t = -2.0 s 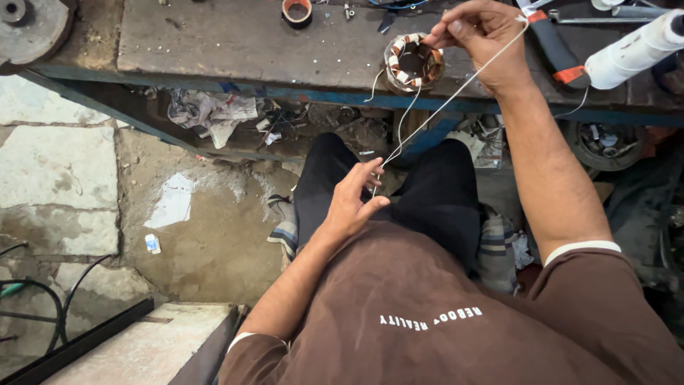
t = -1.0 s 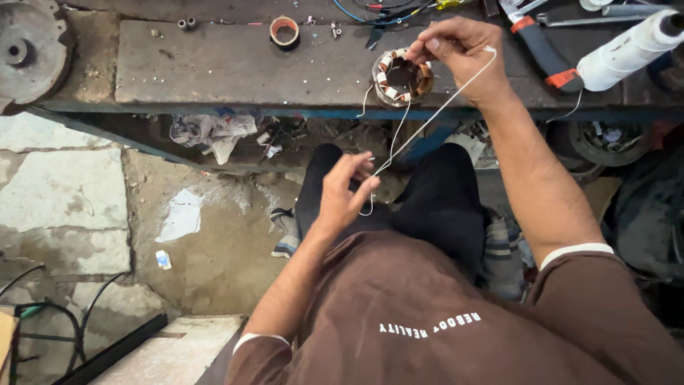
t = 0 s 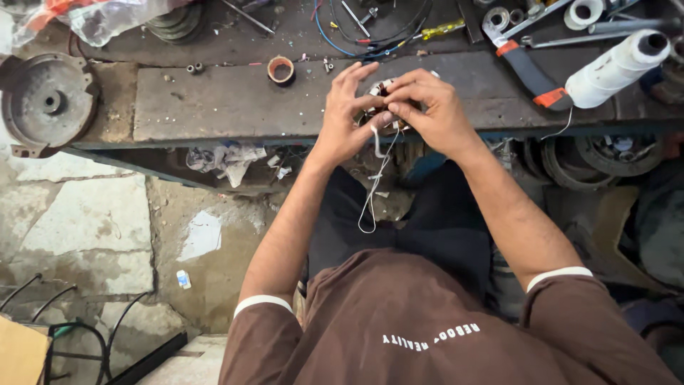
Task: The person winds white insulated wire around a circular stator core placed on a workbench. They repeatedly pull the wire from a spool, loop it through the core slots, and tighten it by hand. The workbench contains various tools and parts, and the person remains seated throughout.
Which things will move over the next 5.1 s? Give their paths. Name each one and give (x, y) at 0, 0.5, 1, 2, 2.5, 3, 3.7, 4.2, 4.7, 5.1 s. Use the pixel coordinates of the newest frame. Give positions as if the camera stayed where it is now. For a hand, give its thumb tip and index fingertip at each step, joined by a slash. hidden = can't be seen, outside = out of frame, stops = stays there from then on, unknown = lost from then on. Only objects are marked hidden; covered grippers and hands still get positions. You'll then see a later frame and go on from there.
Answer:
white lacing cord with copper wire needle: (376, 180) (370, 173) (369, 176) (451, 164) (413, 145) (435, 161) (447, 177) (441, 186) (437, 195) (439, 210)
left hand: (390, 120)/(387, 104) (395, 112)/(392, 106) (401, 83)/(381, 43) (469, 116)/(486, 53) (457, 60)/(435, 15) (411, 80)/(408, 65) (407, 115)/(404, 109) (400, 116)/(398, 106) (388, 119)/(391, 108) (404, 134)/(401, 117)
right hand: (395, 107)/(391, 99) (402, 145)/(403, 129) (430, 155)/(431, 151) (494, 186)/(497, 180) (413, 162)/(426, 142) (463, 194)/(467, 212) (503, 238)/(505, 258) (484, 253)/(492, 269) (476, 265)/(485, 280) (473, 270)/(482, 283)

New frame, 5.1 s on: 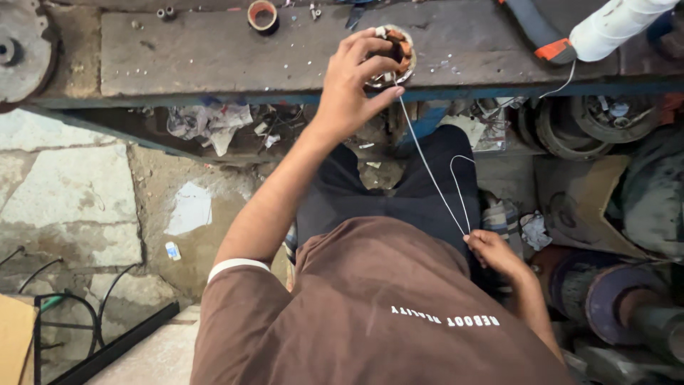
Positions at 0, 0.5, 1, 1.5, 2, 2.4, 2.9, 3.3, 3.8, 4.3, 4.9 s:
white lacing cord with copper wire needle: (433, 176) (409, 155) (415, 130) (420, 158) (410, 164) (401, 145) (412, 149) (421, 150) (419, 174) (413, 172) (392, 116)
left hand: (397, 91)/(393, 72) (388, 82)/(387, 74) (389, 88)/(384, 72) (390, 93)/(382, 69) (380, 100)/(374, 65) (361, 180)/(351, 159) (365, 183)/(355, 163) (417, 162)/(413, 150) (396, 168)/(398, 160) (425, 184)/(424, 147) (288, 82)/(300, 85)
right hand: (466, 239)/(474, 251) (408, 157)/(415, 133) (421, 159)/(418, 162) (450, 96)/(445, 132) (433, 117)/(424, 144) (420, 154)/(413, 167) (425, 171)/(415, 179) (430, 179)/(422, 189) (451, 196)/(448, 195) (457, 182)/(451, 187) (513, 164)/(508, 163)

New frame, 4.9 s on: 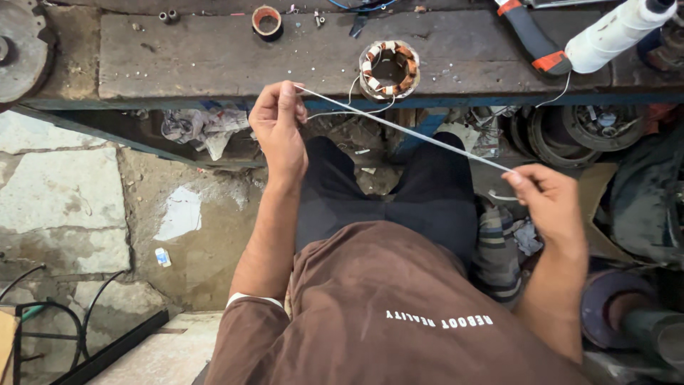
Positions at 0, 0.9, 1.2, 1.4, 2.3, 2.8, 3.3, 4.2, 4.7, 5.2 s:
white lacing cord with copper wire needle: (395, 126) (390, 143) (344, 144) (384, 135) (421, 243) (438, 215) (418, 204) (413, 162) (421, 97) (420, 83)
left hand: (296, 89)/(307, 92) (346, 123)/(343, 138) (405, 172)/(395, 147) (418, 178)/(409, 176) (405, 152)/(409, 146) (418, 164)/(418, 163) (400, 102)/(393, 84) (393, 100)/(390, 89) (396, 106)/(390, 86) (394, 109)/(390, 92)
right hand: (510, 176)/(506, 176) (487, 176)/(477, 178) (451, 182)/(442, 176) (435, 182)/(428, 174) (430, 149)/(432, 141) (429, 148)/(436, 138) (439, 107)/(445, 99) (407, 70)/(407, 62) (401, 75)/(401, 71) (400, 80)/(405, 80)

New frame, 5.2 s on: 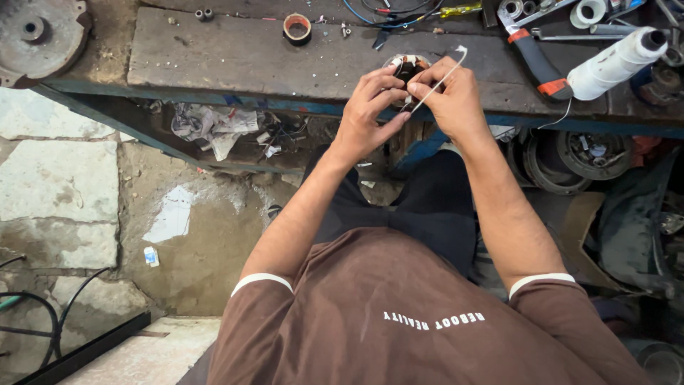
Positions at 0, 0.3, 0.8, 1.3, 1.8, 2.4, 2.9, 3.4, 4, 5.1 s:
white lacing cord with copper wire needle: (431, 91) (423, 82) (364, 61) (392, 123) (396, 113) (398, 117) (355, 149) (337, 120) (472, 149) (429, 145)
left hand: (405, 113)/(404, 96) (402, 110)/(399, 102) (411, 117)/(408, 109) (386, 120)/(384, 118) (385, 123)/(383, 121) (385, 125)/(382, 123) (394, 125)/(391, 124) (399, 110)/(397, 85) (491, 112)/(485, 119) unknown
right hand: (412, 86)/(416, 87) (413, 83)/(414, 81) (419, 111)/(420, 99) (402, 122)/(406, 117) (397, 124)/(401, 121) (398, 125)/(401, 125) (381, 161)/(384, 153) (438, 132)/(428, 137) (655, 262)/(626, 262) (450, 183)/(442, 195)

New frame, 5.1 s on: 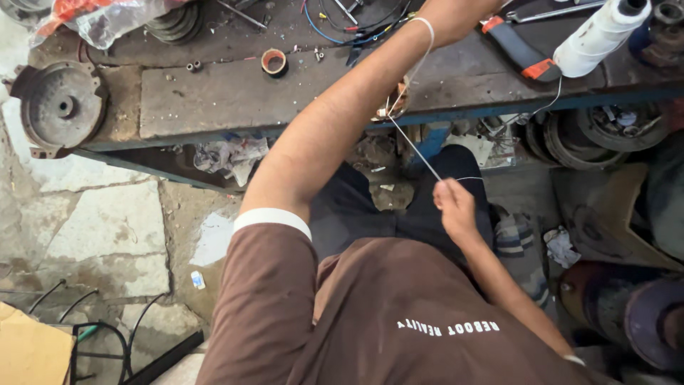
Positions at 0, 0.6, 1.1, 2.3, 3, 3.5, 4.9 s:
white lacing cord with copper wire needle: (415, 148) (417, 152) (416, 154) (397, 126) (431, 158) (440, 170) (401, 151)
right hand: (440, 182)/(436, 195) (479, 172)/(471, 187) (453, 188)/(451, 202) (407, 92)/(402, 100) (487, 196)/(491, 193) (510, 213)/(512, 210) (410, 163)/(412, 181)

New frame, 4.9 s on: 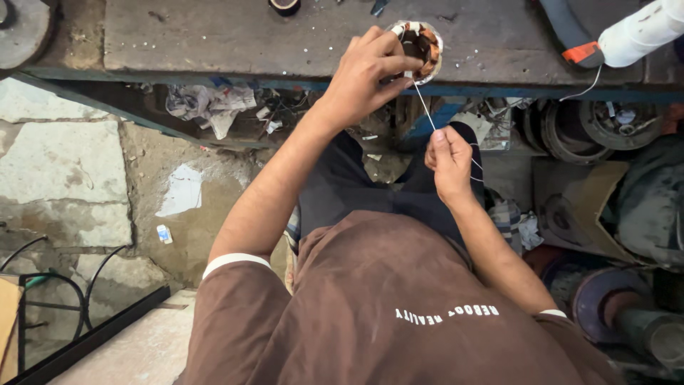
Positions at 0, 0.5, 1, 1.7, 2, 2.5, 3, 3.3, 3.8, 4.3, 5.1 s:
white lacing cord with copper wire needle: (430, 118) (432, 115) (423, 109) (436, 115) (434, 131) (408, 148) (427, 154) (409, 140) (421, 155) (392, 114) (461, 129)
left hand: (408, 83)/(421, 63) (404, 88)/(414, 55) (406, 89)/(412, 56) (415, 110)/(415, 85) (449, 197)/(453, 171) (365, 111)/(383, 112) (433, 167)/(433, 170) (370, 118)/(379, 121) (416, 154)/(420, 162) (340, 108)/(350, 113) (419, 120)/(427, 116)
right hand: (438, 133)/(435, 152) (442, 128)/(440, 141) (449, 106)/(449, 130) (458, 121)/(447, 130) (451, 146)/(441, 152) (455, 199)/(448, 199) (461, 161)/(459, 158) (497, 165)/(492, 163) (460, 165)/(457, 158) (513, 141)/(507, 135) (448, 86)/(456, 78)

